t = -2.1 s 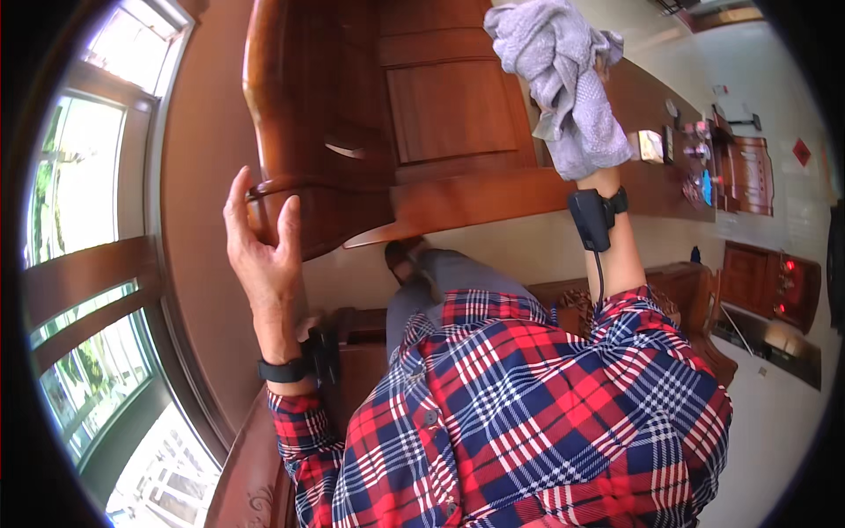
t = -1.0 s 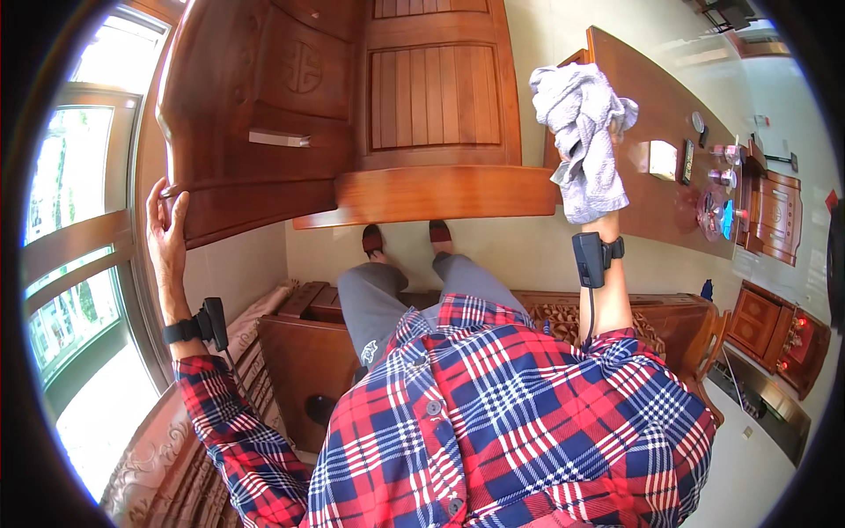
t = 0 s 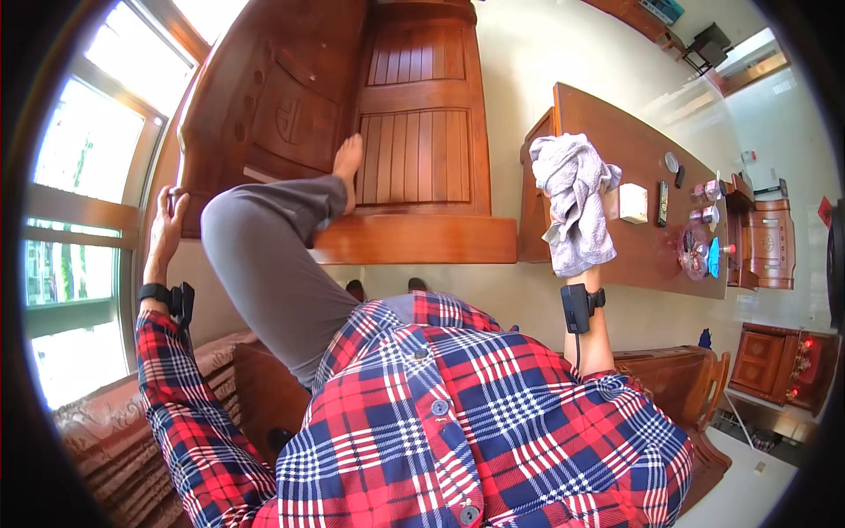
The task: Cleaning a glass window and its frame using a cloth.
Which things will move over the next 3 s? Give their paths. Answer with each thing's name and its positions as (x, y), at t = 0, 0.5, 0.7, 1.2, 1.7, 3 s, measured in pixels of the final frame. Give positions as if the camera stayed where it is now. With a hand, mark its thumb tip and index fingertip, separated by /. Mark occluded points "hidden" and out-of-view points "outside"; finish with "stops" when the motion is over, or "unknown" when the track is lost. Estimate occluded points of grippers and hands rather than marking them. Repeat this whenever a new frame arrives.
light purple cloth: (574, 198) (566, 187) (543, 89) (442, 27) (463, 20) hidden
left hand: (182, 195)/(169, 182) (206, 236)/(181, 202) (194, 283)/(167, 244) (250, 349)/(214, 310) (263, 333)/(229, 301) (252, 354)/(252, 358)
right hand: (555, 231)/(565, 211) (556, 219)/(573, 195) (544, 137)/(547, 116) (457, 53)/(459, 47) (460, 33)/(466, 30) unknown

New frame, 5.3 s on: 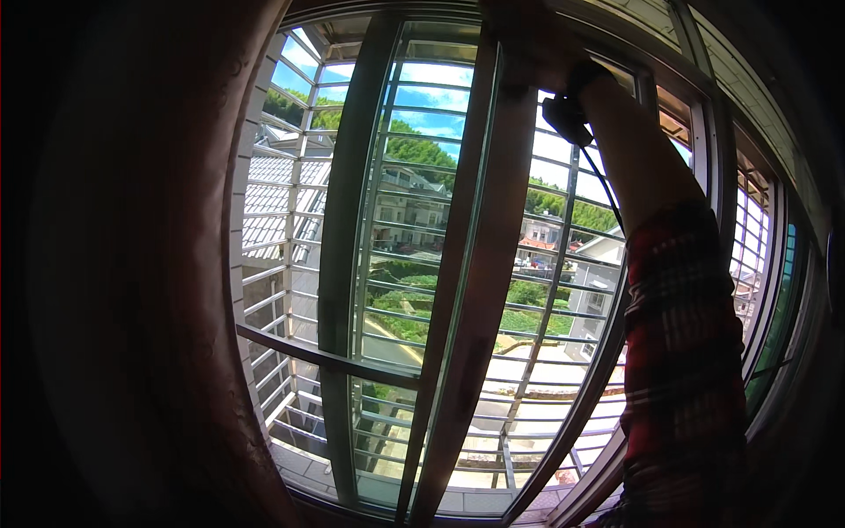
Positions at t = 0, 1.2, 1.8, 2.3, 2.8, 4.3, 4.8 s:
light purple cloth: (518, 46) (545, 345) (544, 38) (526, 53) (627, 294) (638, 366) (661, 178)
left hand: outside outside outside outside outside (503, 470)/(516, 443) (511, 380)/(518, 346)
right hand: (501, 19)/outside (546, 346)/(557, 317) (526, 9)/(527, 0) (516, 54)/(504, 35) (602, 348)/(582, 277) (640, 354)/(642, 332) (666, 156)/(666, 140)

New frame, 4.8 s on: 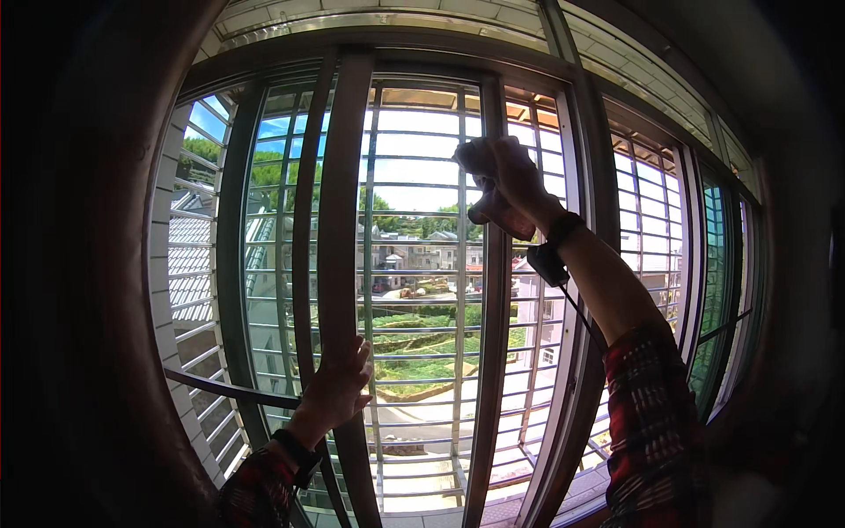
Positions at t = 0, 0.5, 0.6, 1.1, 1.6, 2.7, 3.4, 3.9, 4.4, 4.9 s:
light purple cloth: (488, 182) (435, 86) (412, 91) (474, 136) (500, 302) (514, 518) (505, 474) (513, 499) outside outside
left hand: (371, 399)/(369, 367) (374, 402)/(365, 367) (382, 399)/(376, 365) (378, 397)/(371, 362) (379, 401)/(377, 370) outside outside outside unknown
right hand: (490, 159)/(488, 144) (433, 65)/(421, 59) (435, 64)/(428, 59) (468, 94)/(460, 91) (502, 306)/(503, 286) (507, 502)/(499, 494) (506, 471)/(517, 457) (516, 501)/(528, 486) outside outside

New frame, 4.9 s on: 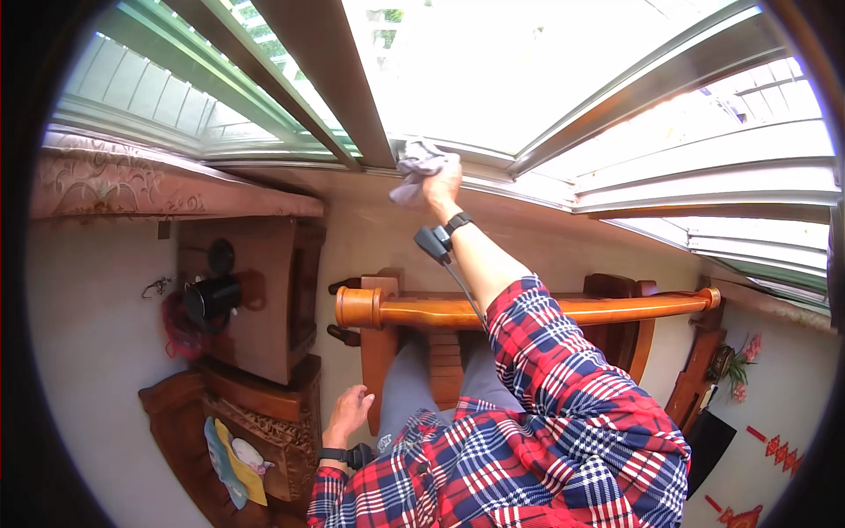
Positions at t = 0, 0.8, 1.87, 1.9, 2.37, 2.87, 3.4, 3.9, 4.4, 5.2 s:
light purple cloth: (417, 172) (592, 283) (572, 313) (571, 314) (520, 244) (441, 147) (506, 181) (535, 110) (499, 180) (460, 159)
metal-framed sliding glass window pane: (396, 66) (396, 66) (367, 49) (358, 48) (251, 57) (334, 80) stops
left hand: (371, 397)/(365, 388) (588, 178)/(613, 167) (502, 88)/(522, 73) (489, 87)/(510, 70) (366, 63)/(381, 44) (404, 267)/(399, 249) (361, 259)/(357, 260) (363, 260)/(354, 266) stops
right hand: (445, 156)/(436, 156) (584, 283)/(593, 281) (561, 319)/(568, 305) (560, 319)/(567, 305) (514, 244)/(517, 223) (450, 130)/(439, 138) (503, 176)/(506, 174) (539, 119)/(548, 117) (509, 157)/(508, 153) (557, 248)/(558, 248)

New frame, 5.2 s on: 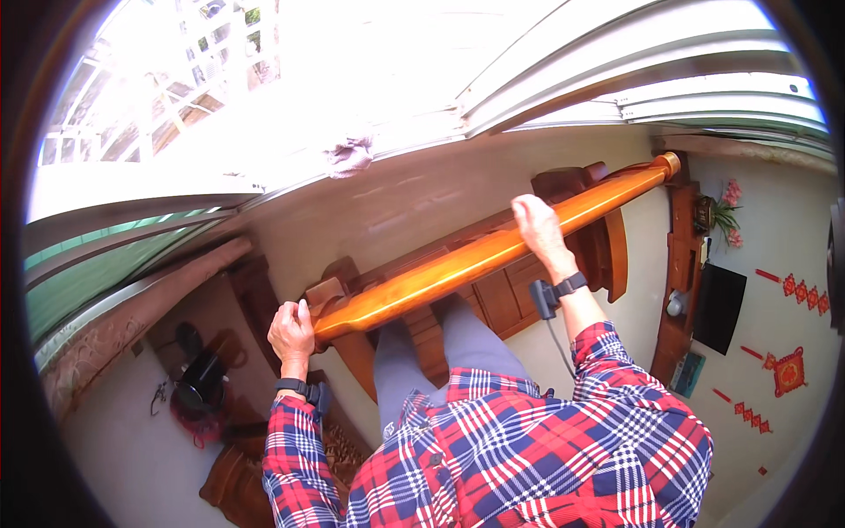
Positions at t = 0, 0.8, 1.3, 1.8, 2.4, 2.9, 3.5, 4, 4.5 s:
light purple cloth: (349, 156) (349, 156) (349, 156) (349, 156) (360, 149) (357, 115) (364, 121) (372, 125) (428, 61)
left hand: (301, 302)/(298, 313) (488, 153)/(489, 125) (610, 95)/(603, 42) (533, 106)/(529, 74) (336, 158)/(326, 162) (342, 125)/(336, 128) (368, 152)/(365, 157) (373, 127)/(376, 117) (416, 58)/(390, 72)
right hand: (513, 205)/(515, 203) (533, 195)/(535, 201) (531, 198)/(533, 202) (530, 199)/(533, 204) (537, 207)/(538, 212) (538, 205)/(540, 209) (535, 200)/(537, 204) stops

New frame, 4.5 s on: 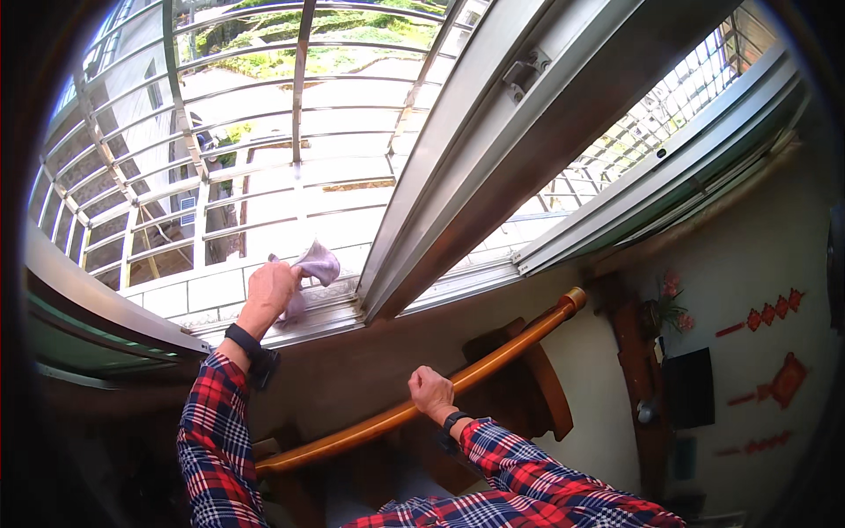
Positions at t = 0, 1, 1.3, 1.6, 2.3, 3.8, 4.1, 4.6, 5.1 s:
light purple cloth: (304, 275) (450, 143) (426, 145) (428, 139) (369, 243) (337, 292) (334, 294) (343, 305) (340, 304)
left hand: (300, 270)/(286, 279) (441, 130)/(474, 102) (424, 143)/(448, 124) (445, 131)/(477, 108) (381, 259)/(391, 256) (363, 314)/(362, 307) (353, 320)/(355, 313) (350, 319)/(343, 309) (338, 306)/(339, 307)

